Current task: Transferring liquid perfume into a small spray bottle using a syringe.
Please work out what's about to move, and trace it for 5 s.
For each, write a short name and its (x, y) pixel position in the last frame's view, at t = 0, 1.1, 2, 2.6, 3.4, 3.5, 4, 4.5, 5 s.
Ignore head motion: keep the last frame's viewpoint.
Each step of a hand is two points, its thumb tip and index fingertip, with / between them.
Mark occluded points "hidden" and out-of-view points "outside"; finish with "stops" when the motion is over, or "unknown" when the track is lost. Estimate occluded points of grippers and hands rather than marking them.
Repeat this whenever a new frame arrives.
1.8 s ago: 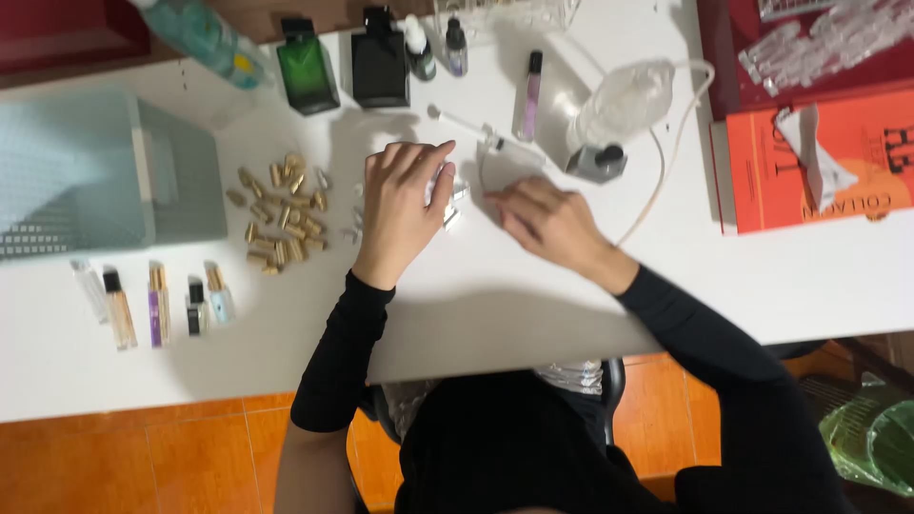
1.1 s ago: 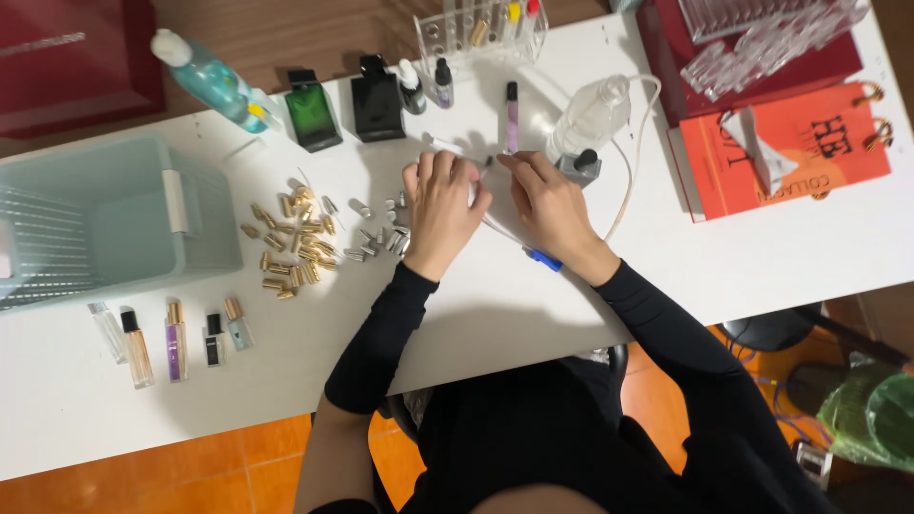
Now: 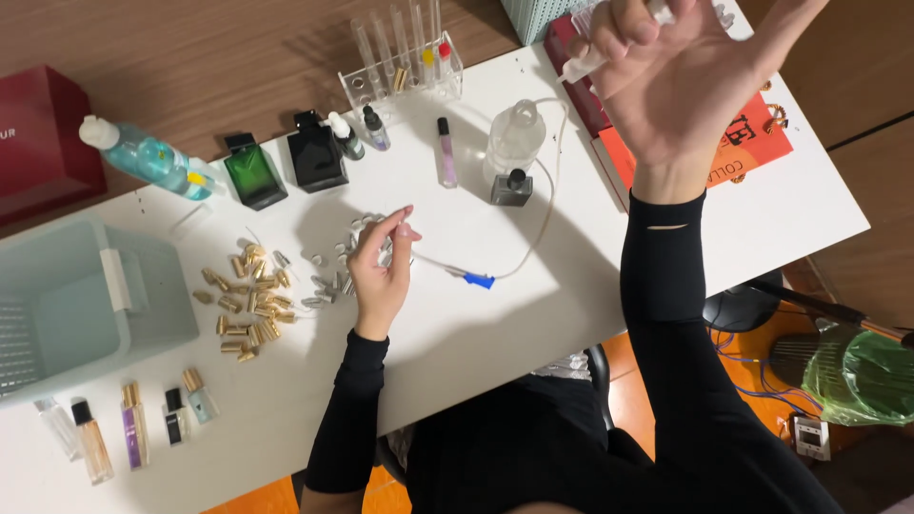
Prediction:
clear plastic syringe: (614, 41) (562, 32) (561, 56) (501, 165) (465, 177) (464, 182) (456, 185) (455, 199) (487, 174)
clear tube with blue clamp: (480, 280) (475, 270) (445, 274) (377, 272) (378, 261) (379, 260) (380, 256) (391, 242) (377, 236)
left hand: (406, 229)/(407, 210) (398, 229)/(400, 211) (438, 220)/(436, 212) (345, 200)/(346, 182) (368, 199)/(361, 178) (370, 198)/(361, 178) (379, 202)/(373, 182) (358, 193)/(365, 191) (389, 199)/(375, 166)
right hand: outside/(677, 16) outside/(605, 40) (567, 54)/outside (525, 167)/(536, 145) (458, 190)/(455, 157) (455, 198)/(455, 158) (446, 204)/(446, 166) (445, 217)/(451, 183) (477, 190)/(480, 158)

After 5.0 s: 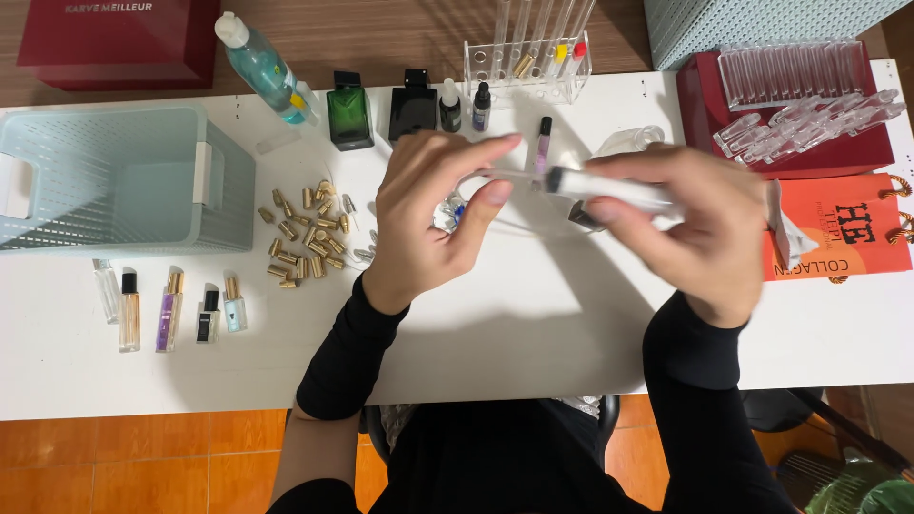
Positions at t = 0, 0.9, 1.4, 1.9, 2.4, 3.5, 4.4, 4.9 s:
clear plastic syringe: (611, 188) (803, 138) (798, 120) (537, 196) (483, 199) (486, 223) (547, 239) (557, 229)
clear tube with blue clamp: (460, 211) (505, 162) (487, 150) (429, 174) (399, 144) (388, 139) (423, 137) (416, 166)
left hand: (504, 180)/(507, 142) (494, 159)/(514, 183) (481, 156)/(461, 67) (483, 170)/(541, 172) (439, 164)/(499, 181) (442, 188)/(496, 207) (540, 229)/(579, 230) (524, 205)/(576, 194)
right hand: (591, 201)/(607, 170) (806, 147)/(804, 129) (805, 132)/(796, 110) (542, 227)/(585, 170) (496, 254)/(515, 241) (503, 282)/(505, 286) (529, 283)/(523, 287) (533, 313)/(589, 239)

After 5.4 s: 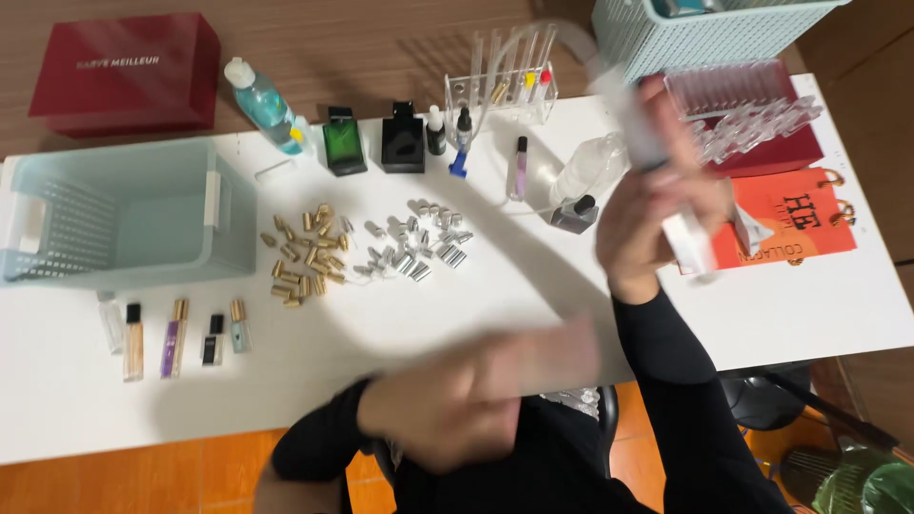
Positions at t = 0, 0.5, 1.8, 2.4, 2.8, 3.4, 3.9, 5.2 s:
clear plastic syringe: (657, 164) (875, 75) (780, 125) (701, 183) (638, 182) (587, 182) (568, 203) (589, 204)
clear tube with blue clamp: (458, 163) (514, 158) (571, 153) (539, 167) (515, 235) (487, 164) (458, 158) (480, 161)
right hand: (666, 193)/(653, 181) (888, 133)/(889, 66) outside/(847, 152) (823, 219)/(731, 201) (721, 214)/(750, 184) (587, 228)/(583, 227) (565, 245)/(564, 242) (554, 273)/(547, 262)

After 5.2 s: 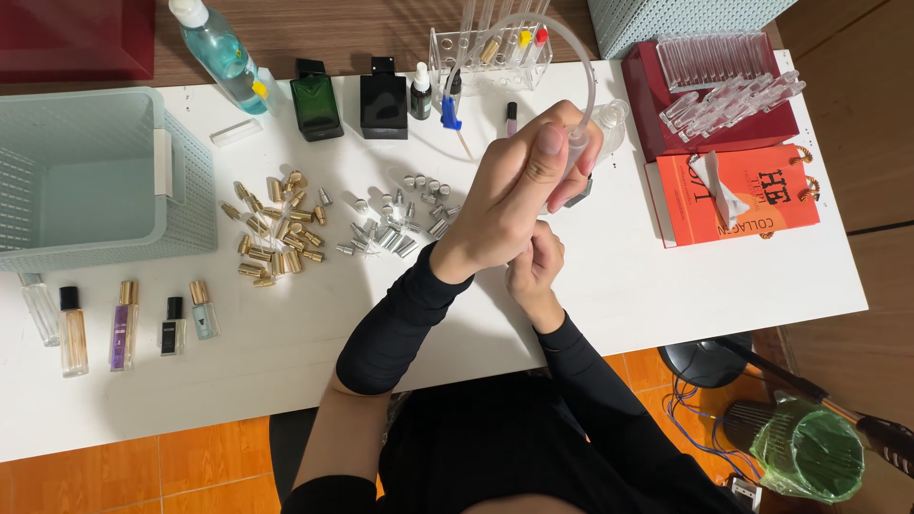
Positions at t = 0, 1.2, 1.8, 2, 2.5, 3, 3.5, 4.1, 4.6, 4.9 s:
clear plastic syringe: (566, 166) (561, 182) (559, 185) (559, 188) (556, 191) (555, 190) (560, 191) (559, 193) (557, 195) (546, 171)
clear tube with blue clamp: (450, 114) (450, 119) (451, 120) (451, 123) (451, 123) (449, 124) (452, 125) (452, 124) (451, 125) (443, 137)
left hand: (553, 132)/(573, 168) (563, 132)/(569, 183) (562, 136)/(568, 186) (564, 137)/(569, 187) (562, 139)/(565, 188) (562, 140)/(565, 188) (561, 143)/(574, 190) (563, 145)/(574, 192) (562, 148)/(574, 195) (540, 121)/(568, 146)
right hand: (524, 241)/(515, 231) (522, 243)/(504, 235) (523, 246)/(506, 237) (523, 247)/(507, 237) (522, 249)/(506, 238) (521, 250)/(505, 240) (522, 250)/(506, 239) (520, 251)/(504, 240) (517, 252)/(502, 243) (530, 265)/(524, 232)

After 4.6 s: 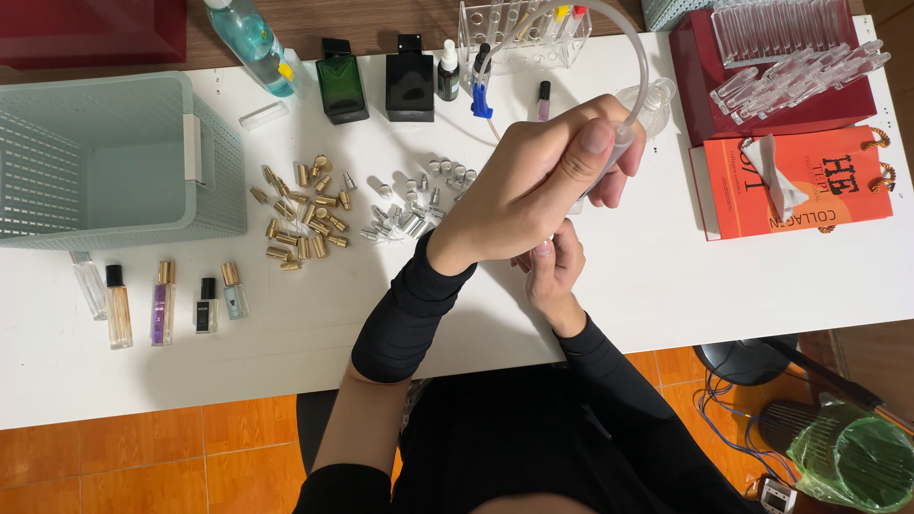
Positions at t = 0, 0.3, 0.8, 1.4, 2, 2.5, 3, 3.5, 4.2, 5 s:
clear plastic syringe: (593, 181) (582, 157) (664, 209) outside (842, 183) (821, 119) (809, 102) (814, 111) (720, 85) (523, 165)
clear tube with blue clamp: (480, 101) (469, 117) (492, 147) (840, 170) (639, 248) (607, 259) (602, 247) (600, 249) (534, 199) (442, 170)
left hand: (602, 132)/(611, 184) (578, 101)/(609, 129) (598, 121)/(635, 104) (652, 283)/(668, 225) (650, 216)/(669, 177) (602, 165)/(613, 145) (611, 159)/(611, 152) (640, 166)/(640, 187) (373, 62)/(415, 85) (97, 139)/(70, 122)
right hand: (545, 240)/(530, 229) (558, 254)/(553, 218) (638, 231)/(725, 137) outside (831, 217)/(879, 203) (877, 145)/(774, 170) (870, 105)/(853, 92) outside/(812, 172) (667, 77)/(652, 29) (486, 211)/(457, 158)

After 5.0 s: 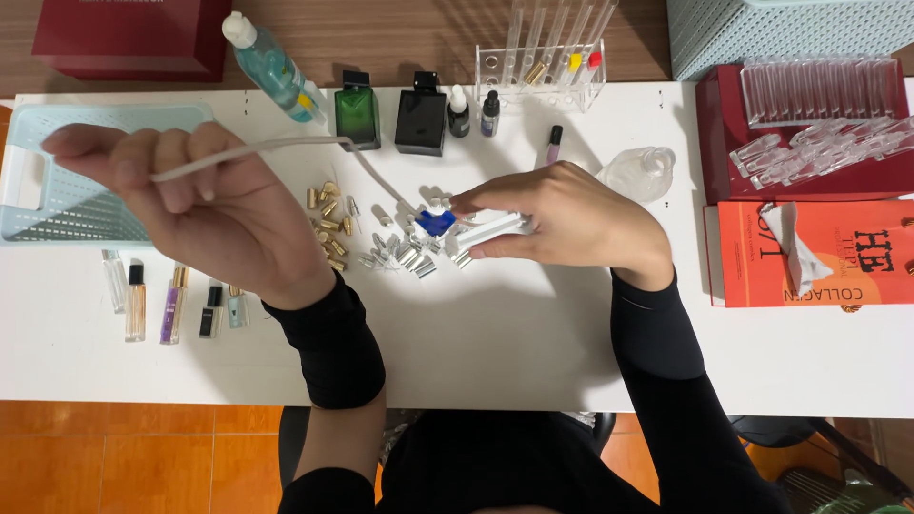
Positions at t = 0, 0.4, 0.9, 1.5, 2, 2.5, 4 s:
clear plastic syringe: (517, 223) (526, 215) (549, 198) (529, 193) (529, 198) (538, 208) (560, 221)
clear tube with blue clamp: (436, 221) (441, 203) (456, 190) (397, 154) (444, 167) (448, 174) (502, 231)
left hand: (123, 179)/(100, 166) (44, 213)/(30, 98) (461, 208)/(448, 116) (382, 136)/(309, 44) (425, 147)/(420, 119) (427, 151)/(431, 120) (498, 237)/(493, 214)
right hand: (475, 265)/(452, 209) (481, 240)/(467, 216) (507, 209)/(499, 186) (508, 213)/(492, 188) (485, 209)/(463, 152) (478, 212)/(465, 164) (488, 265)/(525, 225)

